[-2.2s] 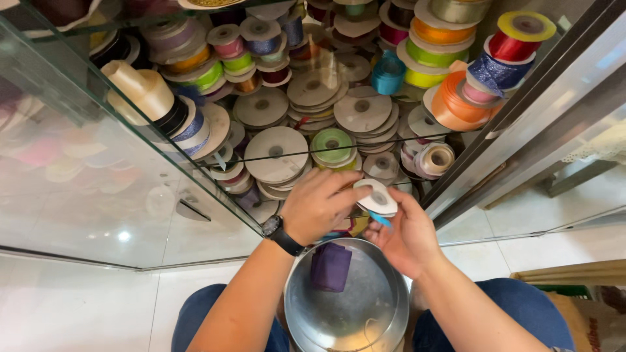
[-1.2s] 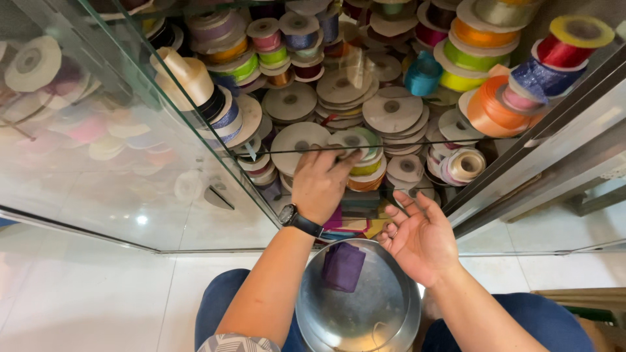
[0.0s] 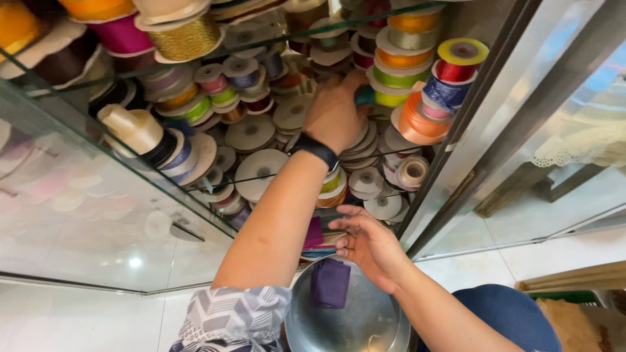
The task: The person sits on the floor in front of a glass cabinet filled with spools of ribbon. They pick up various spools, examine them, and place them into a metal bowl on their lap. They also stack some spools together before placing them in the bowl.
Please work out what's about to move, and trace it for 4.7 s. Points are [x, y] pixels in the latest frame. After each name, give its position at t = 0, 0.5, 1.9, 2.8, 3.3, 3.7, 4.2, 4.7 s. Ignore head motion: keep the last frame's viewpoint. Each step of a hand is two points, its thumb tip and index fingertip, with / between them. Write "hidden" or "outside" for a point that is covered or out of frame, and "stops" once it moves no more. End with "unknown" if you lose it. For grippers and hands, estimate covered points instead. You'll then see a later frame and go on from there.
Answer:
teal ribbon roll: [365, 95] [386, 198] [394, 138] stops
small spool of golden-orange ribbon: [414, 18] [414, 18] [414, 18] [414, 18] [412, 18] [399, 26] [315, 74] [316, 102]
spool of pale green ribbon: [409, 39] [409, 39] [409, 39] [409, 39] [406, 38] [394, 46] [315, 99] [298, 128]
large white spool of orange ribbon: [402, 56] [402, 56] [402, 56] [402, 56] [400, 55] [391, 63] [313, 119] [293, 146]
white spool of lime green ribbon: [396, 75] [396, 75] [396, 75] [396, 75] hidden hidden hidden [291, 159]
left hand: [365, 110]/[368, 84] [380, 211]/[372, 207] [376, 217]/[382, 190] [298, 174]/[285, 135] [422, 78]/[383, 27] [404, 84]/[372, 33] [322, 146]/[290, 94] [340, 170]/[283, 87]
right hand: [349, 226]/[342, 216] [370, 217]/[380, 232] [353, 214]/[357, 198] [340, 225]/[346, 197] [348, 217]/[350, 192] [346, 218]/[344, 197] [348, 218]/[349, 195] [360, 204]/[353, 188]

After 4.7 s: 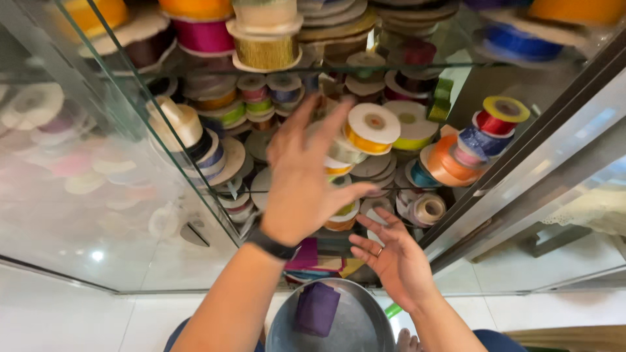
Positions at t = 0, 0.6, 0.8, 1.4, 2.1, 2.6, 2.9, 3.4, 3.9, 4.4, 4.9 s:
small spool of golden-orange ribbon: [372, 129] [309, 117] [297, 125] [371, 247] [337, 225] [335, 185] [345, 180] stops
spool of pale green ribbon: [346, 150] [300, 134] [300, 134] [300, 134] [300, 134] [300, 134] [300, 134] [300, 134] [300, 134] [303, 139] [361, 242]
large white spool of orange ribbon: [335, 165] [320, 151] stops
white spool of lime green ribbon: [333, 178] [317, 172] stops
left hand: [381, 197]/[348, 109] [319, 142]/[303, 109] [284, 157]/[287, 118] [362, 261]/[374, 246] [332, 244]/[342, 240] [319, 198]/[317, 206] [328, 200]/[337, 191] [344, 230]/[356, 227] [311, 166]/[299, 144] [329, 154]/[306, 138] [379, 263]/[357, 253]
right hand: [386, 233]/[376, 216] [387, 232]/[373, 217] [384, 236]/[369, 223] [387, 246]/[369, 242] [376, 245]/[366, 236] [365, 250]/[363, 239] [362, 247]/[357, 239] [347, 236]/[347, 227] [336, 242]/[338, 231] [339, 243]/[341, 234] [382, 231]/[366, 231]

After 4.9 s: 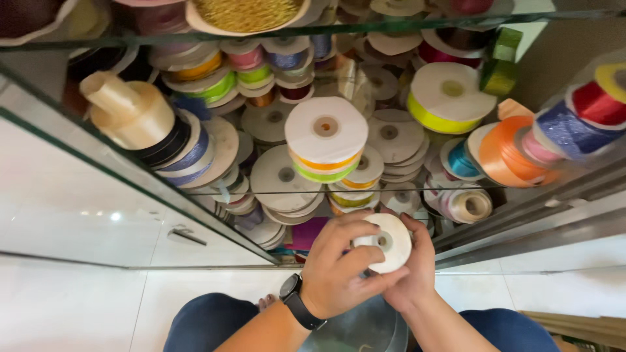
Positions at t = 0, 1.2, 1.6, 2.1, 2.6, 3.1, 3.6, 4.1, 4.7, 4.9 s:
spool of pale green ribbon: [382, 242] [279, 171] [276, 125] [271, 120] stops
large white spool of orange ribbon: [326, 132] [326, 132] [326, 132] [326, 132] [326, 132] [331, 129] [322, 132] [330, 237] [285, 177] [283, 176]
left hand: [406, 276]/[379, 264] [376, 342]/outside [360, 344]/outside [338, 333]/[352, 340] [344, 306]/[359, 295] [362, 176]/[323, 100] [334, 178]/[296, 134] [327, 271]/[311, 227] [289, 206]/[282, 176] [285, 206]/[275, 172]
right hand: [405, 222]/[386, 221] [297, 197]/[287, 198] [249, 141]/[268, 128] [247, 147]/[248, 141] [321, 262]/[309, 249] [386, 245]/[381, 241] [377, 256]/[374, 249] [377, 258]/[374, 253] [375, 256]/[372, 253] [373, 254]/[369, 249]

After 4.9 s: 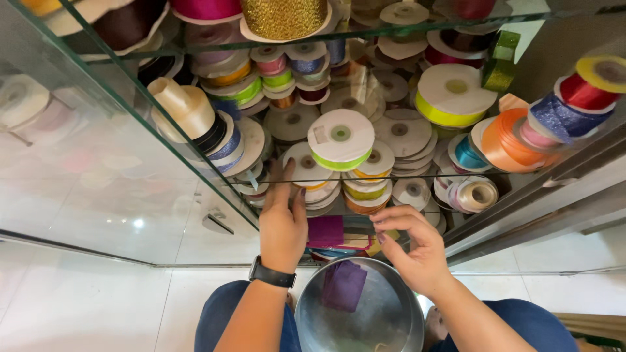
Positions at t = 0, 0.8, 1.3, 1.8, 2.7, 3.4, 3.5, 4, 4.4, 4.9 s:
white spool of lime green ribbon: [340, 139] [341, 137] [358, 223] [377, 242] [304, 182] [300, 161] stops
left hand: [301, 198]/[292, 167] [364, 176]/[332, 130] [358, 273]/[351, 213] [355, 266]/[356, 229] [335, 200]/[302, 185] [340, 202]/[303, 167] [350, 212]/[317, 176] [371, 229]/[366, 206] [373, 234]/[378, 223] [377, 236]/[382, 225]
right hand: [382, 240]/[379, 235] [376, 240]/[365, 241] [397, 254]/[381, 228] [384, 242]/[370, 240] [405, 212]/[361, 235] [395, 216]/[358, 233] [394, 222]/[364, 231] [385, 244]/[382, 244] stops

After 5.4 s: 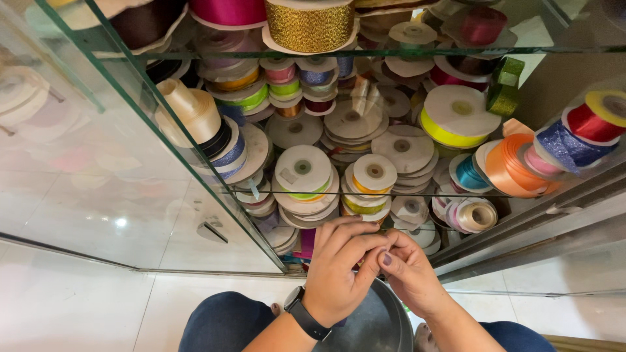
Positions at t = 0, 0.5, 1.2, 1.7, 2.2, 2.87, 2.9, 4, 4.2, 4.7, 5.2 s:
large spool of neon yellow ribbon: [460, 115] [460, 115] [460, 115] [433, 125] [405, 135] [381, 133] [381, 133] [391, 243] [428, 211] [438, 158] [439, 145]
loose roll of olive green ribbon: [505, 87] [505, 87] [505, 87] [505, 87] [473, 119] [504, 99] [506, 108] stops
left hand: [383, 254]/[387, 244] [383, 255]/[387, 243] [465, 166]/[470, 142] [498, 125]/[484, 89] [421, 180]/[421, 131] [484, 132]/[493, 129] [486, 128]/[494, 122] [405, 301]/[392, 243] [404, 278]/[387, 238] [394, 256]/[392, 242] [388, 248]/[391, 242]
right hand: [384, 261]/[381, 261] [383, 260]/[382, 260] [369, 267]/[364, 241] [387, 255]/[377, 245] [403, 237]/[386, 228] [404, 247]/[386, 241] [404, 247]/[385, 240] [406, 257]/[390, 257] [448, 229]/[423, 215] [434, 190]/[431, 174] [438, 181]/[456, 161]

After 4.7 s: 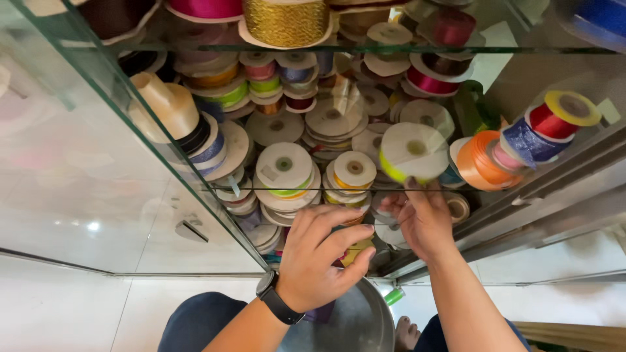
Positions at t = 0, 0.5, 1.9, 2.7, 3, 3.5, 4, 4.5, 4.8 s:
large spool of neon yellow ribbon: [414, 154] [415, 140] [390, 138] stops
left hand: [372, 247]/[370, 234] [366, 241]/[368, 234] [366, 241]/[372, 237] [351, 240]/[371, 234] [354, 232]/[367, 226] [357, 233]/[367, 229] [349, 230]/[360, 224] [389, 186]/[394, 178] [428, 91]/[428, 91]
right hand: [410, 184]/[407, 170] [413, 176]/[431, 156] [384, 218]/[401, 184] [372, 224]/[390, 197] [362, 239]/[371, 209] [365, 241]/[373, 216] [381, 241]/[377, 218] [373, 248]/[369, 224] [366, 252]/[358, 232]

